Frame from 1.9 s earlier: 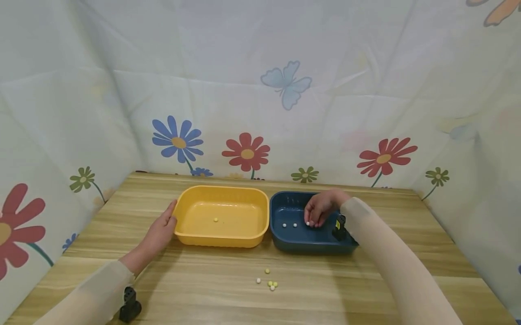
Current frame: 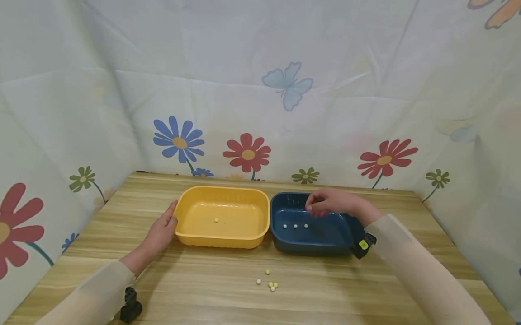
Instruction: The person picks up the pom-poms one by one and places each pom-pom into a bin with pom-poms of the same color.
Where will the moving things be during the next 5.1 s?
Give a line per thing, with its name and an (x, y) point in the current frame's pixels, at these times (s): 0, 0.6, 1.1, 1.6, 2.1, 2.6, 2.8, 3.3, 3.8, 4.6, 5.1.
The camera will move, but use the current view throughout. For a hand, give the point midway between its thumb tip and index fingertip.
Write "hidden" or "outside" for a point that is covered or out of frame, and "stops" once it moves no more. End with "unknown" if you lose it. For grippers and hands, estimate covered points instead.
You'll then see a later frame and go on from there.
small yellow pom-pom: (275, 285) (275, 285) (275, 285) (275, 285) (275, 285) (274, 284) (274, 281) (270, 260) (257, 232) (237, 203) (229, 200)
right hand: (301, 209) (292, 231) (284, 262) (277, 276) (273, 281) (270, 282) (269, 279) (267, 260) (254, 232) (235, 202) (225, 200)

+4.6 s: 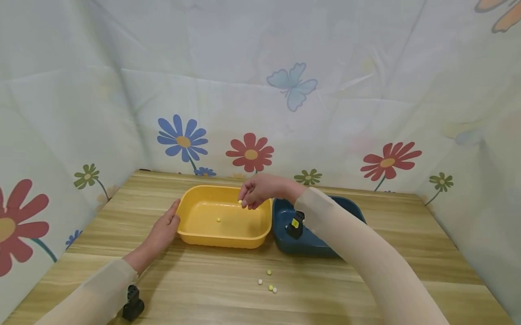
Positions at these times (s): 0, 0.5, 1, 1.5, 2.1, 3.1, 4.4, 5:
small yellow pom-pom: (240, 202) (231, 199) (228, 202) (228, 211) (221, 214) stops
right hand: (238, 202) (228, 199) (225, 203) (225, 211) (222, 211) (220, 195) (254, 231) (264, 258)

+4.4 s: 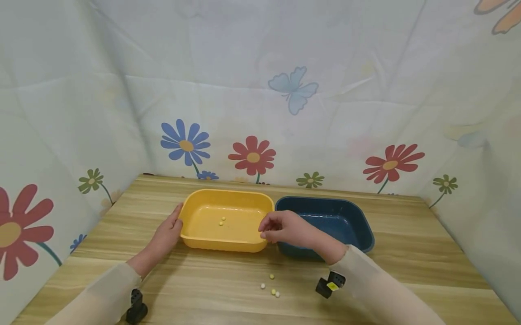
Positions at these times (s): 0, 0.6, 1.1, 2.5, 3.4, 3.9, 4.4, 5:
small white pom-pom: (278, 294) (278, 294) (278, 294) (282, 288) (295, 242) (305, 221) (312, 216) (320, 224)
right hand: (257, 233) (267, 261) (276, 288) (279, 286) (291, 242) (301, 222) (308, 216) (315, 223)

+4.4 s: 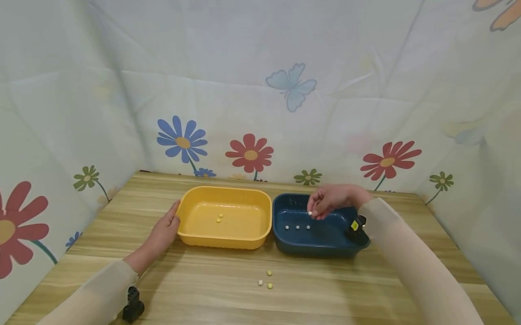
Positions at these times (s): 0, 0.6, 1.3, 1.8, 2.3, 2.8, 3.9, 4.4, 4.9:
small white pom-pom: (310, 213) (318, 221) (318, 226) stops
right hand: (305, 213) (312, 220) (313, 226) (312, 225) (313, 219) (307, 196) (269, 268) (267, 281) (266, 282)

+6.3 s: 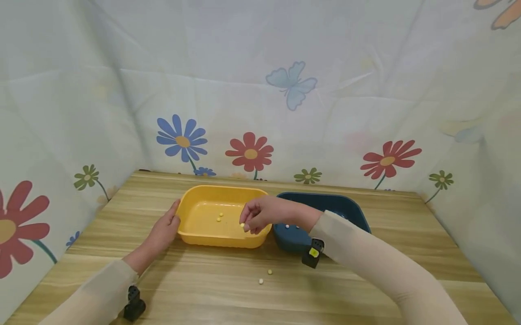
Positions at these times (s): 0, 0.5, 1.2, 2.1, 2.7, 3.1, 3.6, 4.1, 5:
small yellow pom-pom: (243, 225) (232, 206) (228, 200) (226, 213) stops
right hand: (239, 226) (230, 207) (224, 201) (223, 213) (224, 214) (220, 197) (237, 197) (256, 221) (268, 257)

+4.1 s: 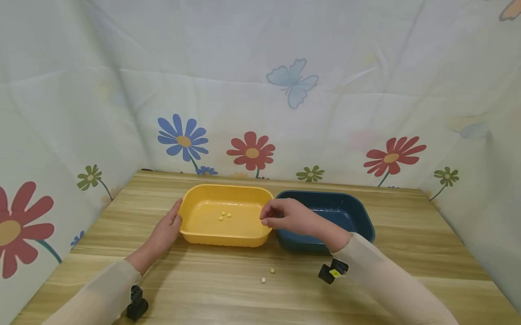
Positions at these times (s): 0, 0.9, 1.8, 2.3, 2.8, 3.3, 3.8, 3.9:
small yellow pom-pom: (273, 271) (273, 271) (272, 270) (272, 271) (272, 269) (271, 243) (259, 213) (255, 208)
right hand: (258, 221) (270, 257) (270, 268) (269, 269) (269, 267) (268, 243) (255, 214) (251, 209)

